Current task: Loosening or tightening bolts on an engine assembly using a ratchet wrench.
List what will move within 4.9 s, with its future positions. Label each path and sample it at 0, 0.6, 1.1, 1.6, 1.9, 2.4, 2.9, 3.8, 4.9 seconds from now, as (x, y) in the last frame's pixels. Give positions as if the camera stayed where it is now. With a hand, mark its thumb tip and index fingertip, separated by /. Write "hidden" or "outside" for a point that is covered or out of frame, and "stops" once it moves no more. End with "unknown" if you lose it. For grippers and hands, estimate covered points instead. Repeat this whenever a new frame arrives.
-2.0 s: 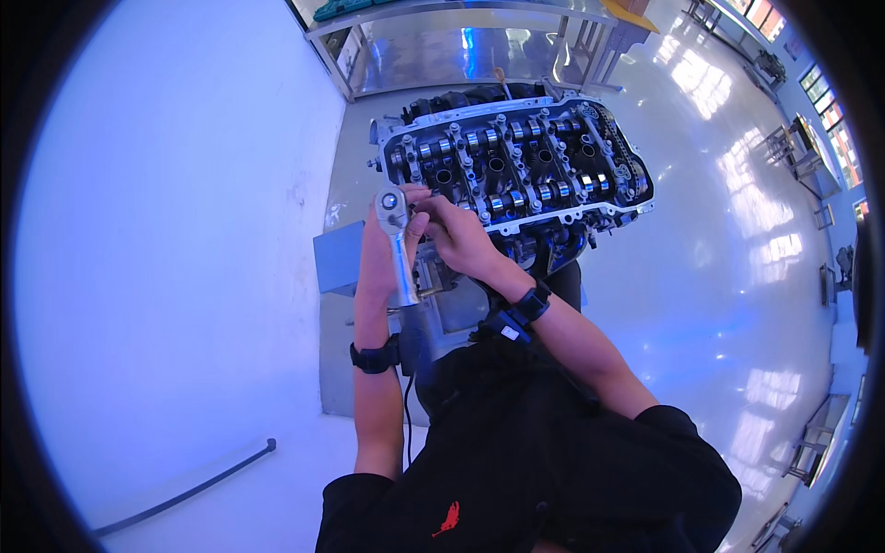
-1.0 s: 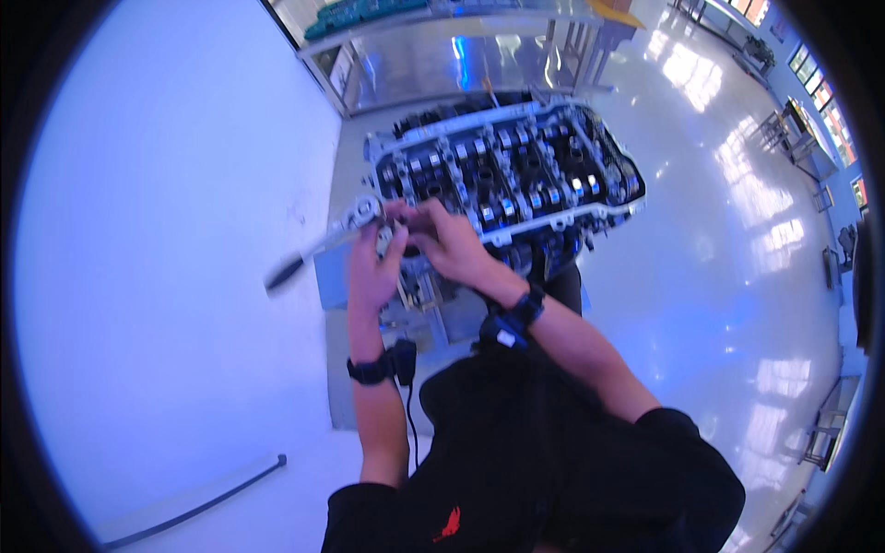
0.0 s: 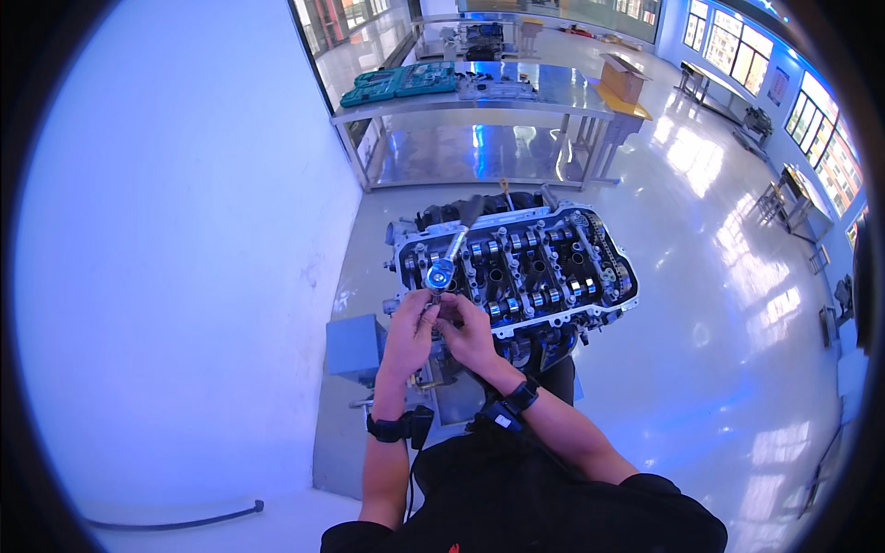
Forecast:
chrome ratchet wrench with black grip and socket extension: (454, 249) (445, 364) (432, 252) (417, 367) (477, 285) (351, 317) (487, 293) (481, 298) (468, 285)
left hand: (437, 309)/(437, 294) (444, 320)/(429, 312) (434, 313)/(426, 305) (438, 320)/(439, 306) (441, 318)/(439, 307) (430, 316)/(422, 303) (435, 317)/(434, 303) (438, 313)/(433, 301) (434, 311)/(427, 298)
right hand: (437, 318)/(442, 298) (434, 334)/(433, 315) (434, 324)/(430, 304) (431, 331)/(431, 315) (436, 331)/(431, 313) (426, 324)/(427, 316) (441, 323)/(435, 312) (439, 322)/(434, 310) (435, 313)/(429, 298)

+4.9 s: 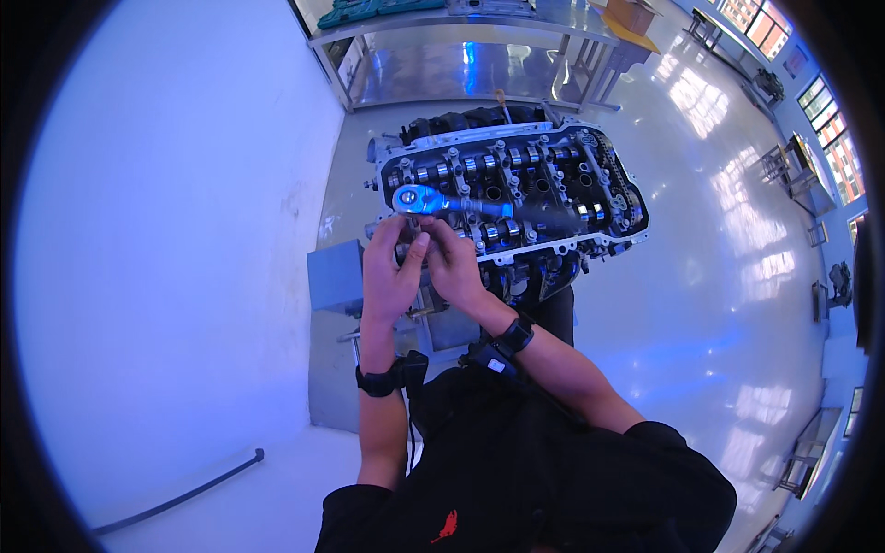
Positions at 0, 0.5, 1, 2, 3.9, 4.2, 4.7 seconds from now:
chrome ratchet wrench with black grip and socket extension: (463, 205) (342, 280) (465, 161) (456, 195) (318, 172) (298, 254) (316, 290)
left hand: (424, 235)/(416, 220) (417, 245)/(399, 231) (434, 232)/(424, 216) (426, 236)/(415, 227) (281, 217)/(331, 245) (266, 320)/(318, 327) (298, 357)/(340, 356)
right hand: (425, 237)/(417, 220) (407, 258)/(403, 234) (427, 239)/(422, 222) (424, 241)/(414, 223) (428, 258)/(426, 244) (428, 259)/(426, 246) (422, 263)/(427, 249)

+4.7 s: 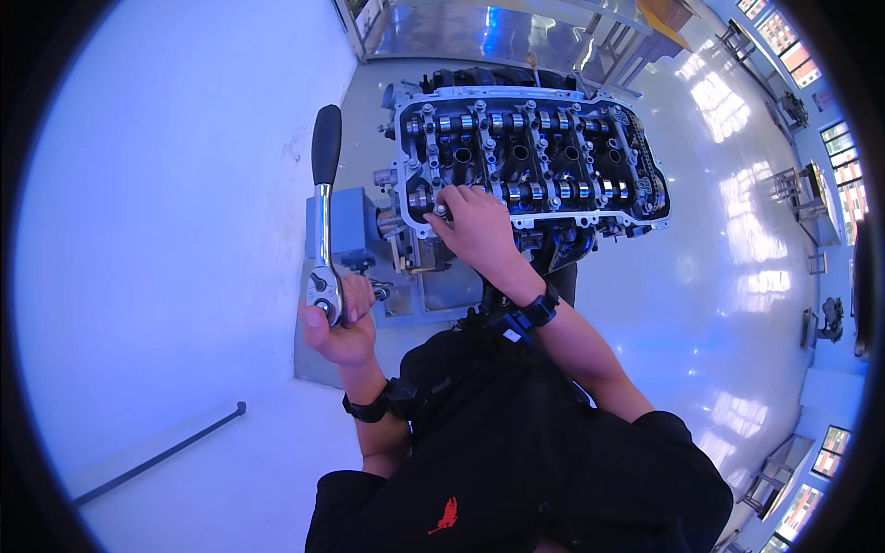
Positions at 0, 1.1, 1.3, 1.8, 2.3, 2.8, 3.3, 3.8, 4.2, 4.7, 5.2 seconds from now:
chrome ratchet wrench with black grip and socket extension: (322, 235) (349, 243) (354, 250) (351, 248) (355, 245) (350, 245) (346, 246) (348, 245) (357, 243) stops
left hand: (296, 311)/(342, 311) (333, 306)/(372, 308) (340, 307)/(381, 312) (350, 305)/(382, 302) (354, 293)/(388, 311) (350, 285)/(383, 303) (352, 282)/(382, 297) (352, 282)/(388, 297) (362, 284)/(388, 299) stops
right hand: (436, 216)/(445, 202) (446, 179)/(460, 165) (438, 153)/(447, 127) (434, 152)/(448, 114) (436, 147)/(447, 113) (429, 126)/(443, 106) (435, 103)/(444, 99) (435, 114)/(439, 102) (432, 115)/(432, 93) (432, 135)/(440, 87) (433, 137)/(443, 91)

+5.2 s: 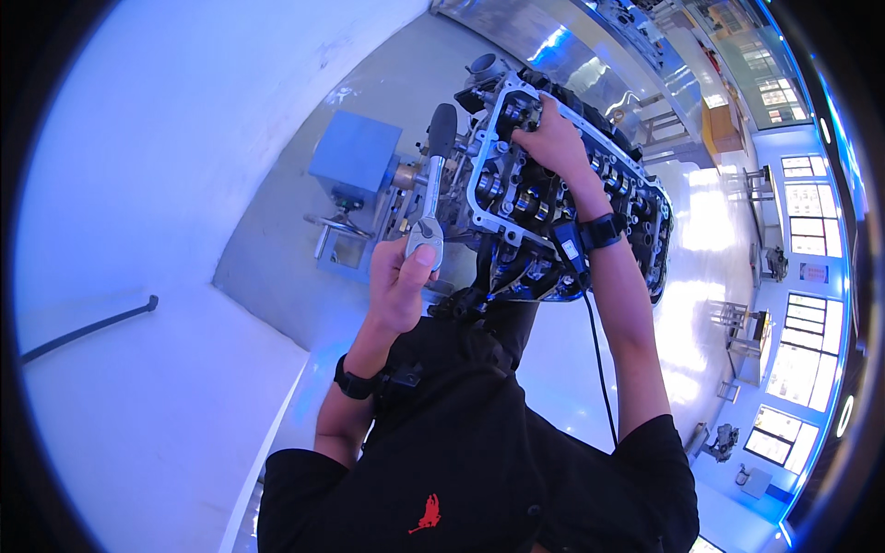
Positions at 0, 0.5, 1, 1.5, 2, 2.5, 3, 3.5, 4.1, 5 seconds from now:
chrome ratchet wrench with black grip and socket extension: (431, 200) (442, 215) (542, 358) (550, 365) (607, 383) (636, 382) (635, 376) (666, 316) (687, 251) (649, 184)
left hand: (427, 245)/(434, 271) (413, 271)/(420, 282) (505, 367)/(475, 354) (555, 333)/(525, 330) (616, 379)/(597, 376) (617, 379)/(612, 370) (617, 378)/(607, 379) (655, 327)/(653, 324) (641, 287)/(634, 291) (626, 295)/(613, 301)
right hand: (517, 129)/(547, 95) (572, 195)/(578, 176) (612, 370)/(593, 331) (552, 391)/(557, 379) (602, 390)/(595, 383) (660, 388)/(643, 392) (652, 377)/(652, 373) (677, 311)/(671, 315) (689, 252)/(686, 259) (643, 196)/(639, 192)

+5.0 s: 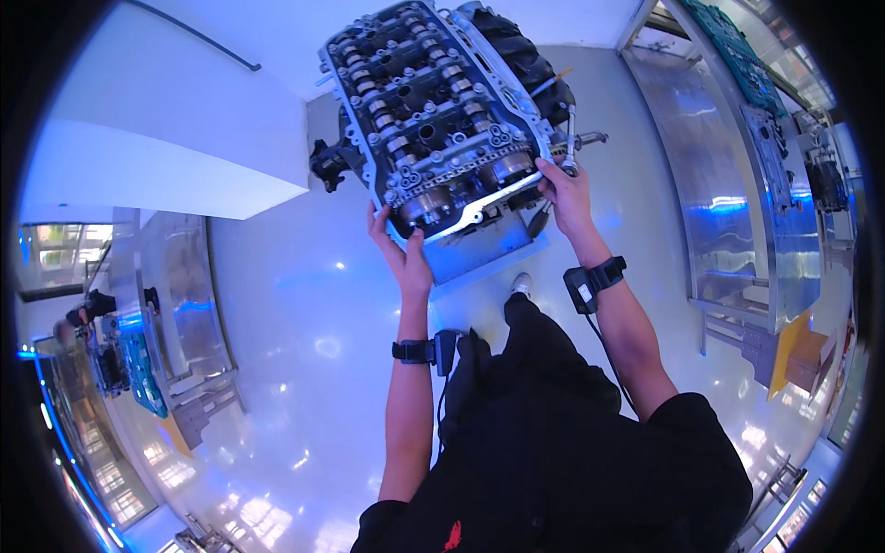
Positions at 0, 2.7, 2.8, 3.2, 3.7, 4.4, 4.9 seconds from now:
chrome ratchet wrench with black grip and socket extension: (570, 159) (547, 276) (538, 270) (523, 261) (518, 265) (525, 263) (528, 271)
right hand: (541, 158)/(549, 161) (541, 292)/(542, 284) (533, 288)/(534, 280) (513, 277)/(518, 269) (507, 281)/(512, 273) (517, 277)/(523, 275) (519, 275)/(521, 271)

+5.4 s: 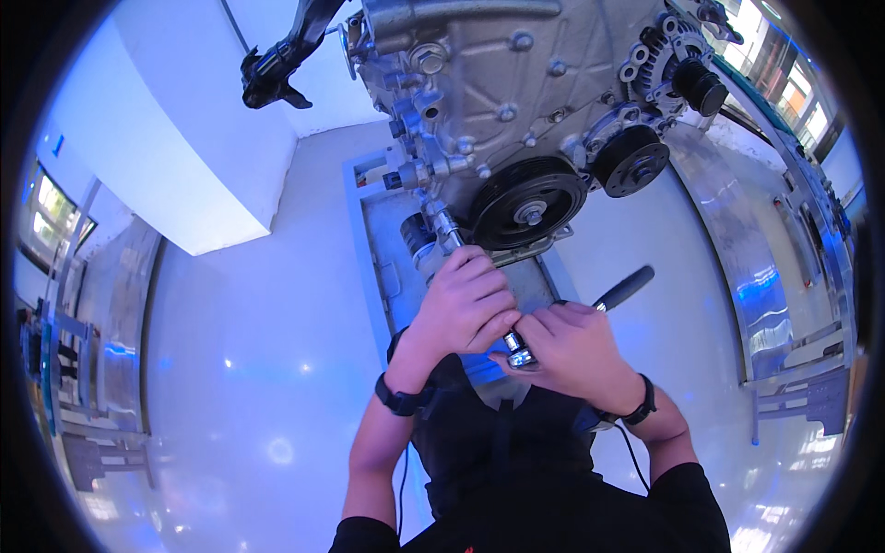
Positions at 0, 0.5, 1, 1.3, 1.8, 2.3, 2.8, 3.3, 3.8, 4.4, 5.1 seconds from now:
chrome ratchet wrench with black grip and socket extension: (523, 351) (505, 354) (470, 350) (536, 305) (469, 348) (502, 362) (521, 355) (507, 359) (502, 361) (516, 353) (512, 363)
left hand: (517, 311)/(505, 301) (478, 306)/(488, 293) (466, 296)/(464, 292) (485, 307)/(472, 295) (496, 295)/(472, 300) (523, 303)/(488, 310) (511, 334)/(486, 335) (523, 303)/(488, 330) (521, 307)/(495, 330) (511, 330)/(488, 329) (491, 332)/(498, 320)
right hand: (510, 352)/(535, 330) (517, 353)/(514, 333) (460, 369)/(475, 335) (472, 360)/(492, 332) (463, 355)/(481, 339) (484, 376)/(510, 346) (545, 341)/(539, 325) (525, 354)/(535, 342) (514, 364)/(526, 349) (543, 339)/(542, 326) (533, 349)/(530, 340)

